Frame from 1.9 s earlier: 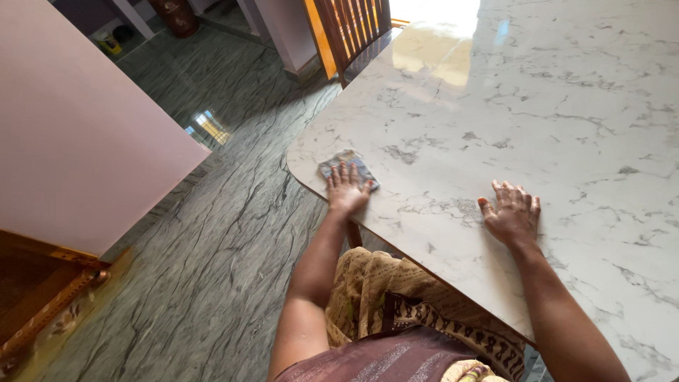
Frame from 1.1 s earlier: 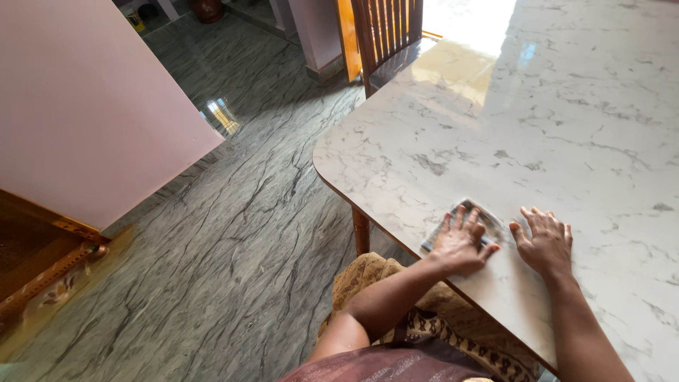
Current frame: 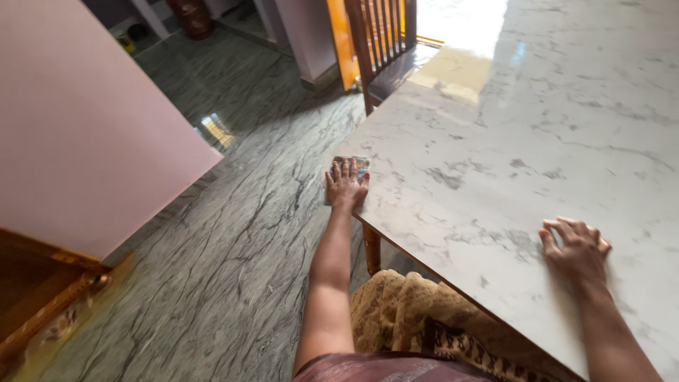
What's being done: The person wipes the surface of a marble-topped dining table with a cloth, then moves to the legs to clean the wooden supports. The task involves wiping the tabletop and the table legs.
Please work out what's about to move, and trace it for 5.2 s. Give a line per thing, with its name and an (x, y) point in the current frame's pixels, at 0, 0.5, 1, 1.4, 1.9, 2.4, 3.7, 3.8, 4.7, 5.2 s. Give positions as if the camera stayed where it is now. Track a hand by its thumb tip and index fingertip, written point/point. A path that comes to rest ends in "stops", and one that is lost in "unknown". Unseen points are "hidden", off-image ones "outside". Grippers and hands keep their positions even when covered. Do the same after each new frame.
folded blue-grey cleaning cloth: (351, 170) (495, 273) (543, 304) outside (539, 286) (566, 339) (513, 210) (509, 198) outside outside
left hand: (368, 174)/(353, 158) (496, 252)/(483, 225) (490, 257)/(481, 234) (490, 267)/(480, 240) (489, 261)/(481, 240) (491, 262)/(483, 242) (487, 237)/(473, 222) (486, 225)/(471, 208) (481, 226)/(467, 204) (484, 221)/(469, 199)
right hand: (543, 235)/(547, 223) (506, 254)/(516, 232) (521, 308)/(542, 284) (673, 381)/outside (510, 290)/(530, 266) (576, 379)/(542, 325) (485, 221)/(497, 199) (480, 209)/(491, 189) outside outside

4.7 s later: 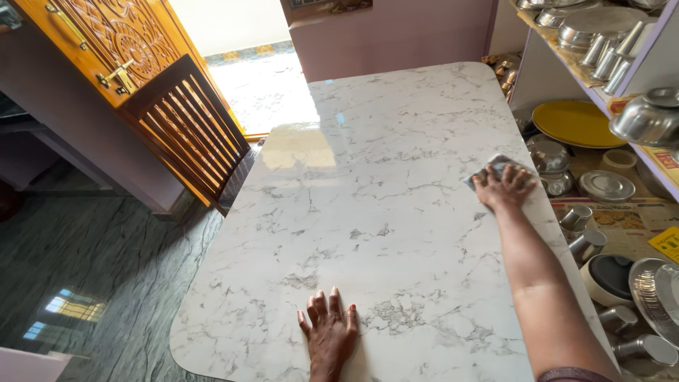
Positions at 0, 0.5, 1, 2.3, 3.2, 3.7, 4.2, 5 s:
folded blue-grey cleaning cloth: (499, 175) (522, 207) (496, 258) (526, 174) (526, 283) (427, 350) (510, 274) (493, 362)
left hand: (352, 310)/(331, 290) (351, 303)/(330, 284) (394, 284)/(376, 259) (403, 271)/(387, 248) (403, 277)/(389, 251) (394, 325)/(391, 297) (396, 331)/(388, 297) (407, 326)/(396, 293)
right hand: (476, 175)/(491, 163) (501, 207)/(523, 192) (476, 267)/(496, 241) (495, 175)/(520, 160) (494, 296)/(512, 263) outside/(401, 342) (484, 295)/(491, 263) outside/(459, 343)

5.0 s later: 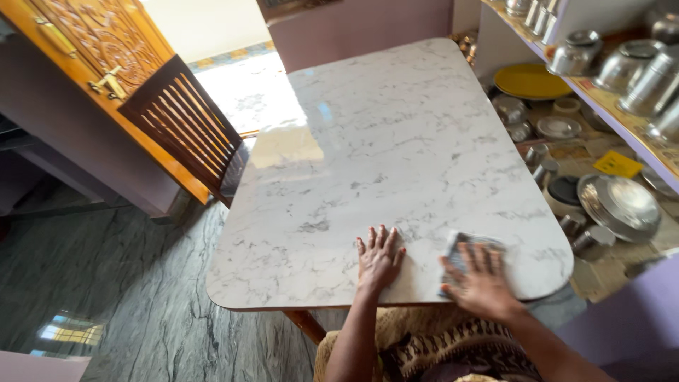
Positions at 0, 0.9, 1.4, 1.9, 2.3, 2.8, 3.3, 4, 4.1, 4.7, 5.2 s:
folded blue-grey cleaning cloth: (470, 263) (525, 279) (404, 273) (382, 232) (259, 260) (324, 272) (398, 269) (236, 279) (239, 277) (320, 284) (376, 291)
left hand: (403, 250)/(392, 228) (403, 255)/(393, 234) (374, 249)/(369, 235) (413, 231)/(386, 213) (278, 244)/(256, 238) (354, 267)/(328, 253) (435, 295)/(417, 263) (259, 264)/(234, 260) (260, 260)/(231, 261) (352, 267)/(322, 267) (388, 310)/(367, 293)
right hand: (445, 286)/(445, 256) (492, 308)/(492, 270) (393, 261)/(382, 251) (410, 203)/(404, 197) (402, 204)/(397, 200) (401, 215)/(398, 211) (409, 230)/(402, 219) (410, 228)/(411, 225) (411, 226)/(413, 224) (403, 231)/(397, 219) (413, 311)/(378, 293)

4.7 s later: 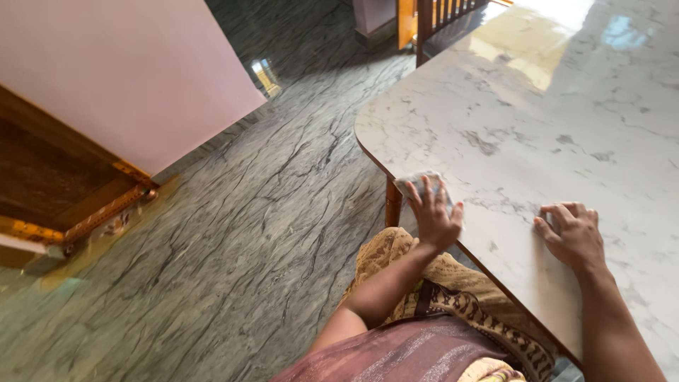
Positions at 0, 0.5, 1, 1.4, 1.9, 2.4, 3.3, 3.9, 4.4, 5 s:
folded blue-grey cleaning cloth: (423, 191) (459, 238) outside outside (543, 330) outside outside (547, 341) (570, 285) (576, 257)
left hand: (459, 204)/(437, 181) (454, 256)/(451, 231) (470, 265)/(475, 249) (475, 272)/(483, 252) (476, 267)/(485, 249) unknown
right hand: (537, 222)/(543, 209) (469, 279)/(458, 241) outside/(596, 377) (560, 364)/(565, 335) (495, 310)/(522, 297) (650, 374)/outside outside (530, 322)/(564, 316) (547, 249)/(573, 234) (662, 252)/(656, 233)

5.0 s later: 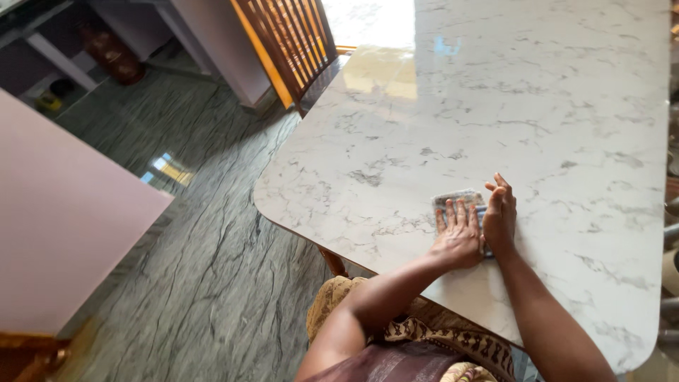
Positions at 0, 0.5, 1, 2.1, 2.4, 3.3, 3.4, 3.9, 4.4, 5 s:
folded blue-grey cleaning cloth: (460, 218) (337, 168) (349, 224) (345, 225) (384, 236) (319, 207) (300, 201) (324, 210) (433, 262) (292, 205)
left hand: (484, 234)/(467, 203) (355, 165)/(331, 153) (368, 230)/(347, 208) (359, 272)/(349, 218) (420, 271)/(397, 226) (331, 211)/(334, 195) (311, 199)/(312, 186) (342, 215)/(336, 196) (452, 300)/(455, 267) (304, 205)/(307, 194)
right hand: (501, 188)/(498, 175) (476, 184)/(474, 175) (461, 193)/(463, 182) (454, 217)/(459, 196) (456, 215)/(461, 194) (460, 213)/(463, 192) (460, 214)/(464, 193) (464, 213)/(469, 193) (468, 214)/(472, 191) (467, 211)/(474, 190)

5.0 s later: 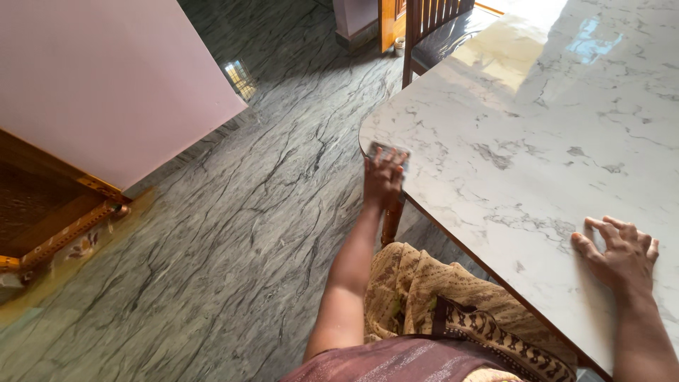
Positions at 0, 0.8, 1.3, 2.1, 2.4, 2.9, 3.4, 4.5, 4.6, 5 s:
folded blue-grey cleaning cloth: (388, 162) (505, 267) (515, 287) (571, 335) (514, 282) outside (627, 336) outside outside (624, 358)
left hand: (401, 167)/(405, 157) (518, 298)/(523, 265) (482, 285)/(482, 287) (478, 259)/(483, 241) (474, 261)/(480, 242) (470, 258)/(476, 239) (473, 258)/(478, 239) (489, 249)/(482, 240) (505, 246)/(499, 238) (534, 268)/(533, 248)
right hand: (575, 238)/(592, 220) (561, 245)/(579, 227) (497, 302)/(510, 270) (562, 352)/(595, 332) (513, 307)/(497, 265) outside (621, 316)/(655, 304) (641, 377)/outside outside (587, 330)/(622, 316)

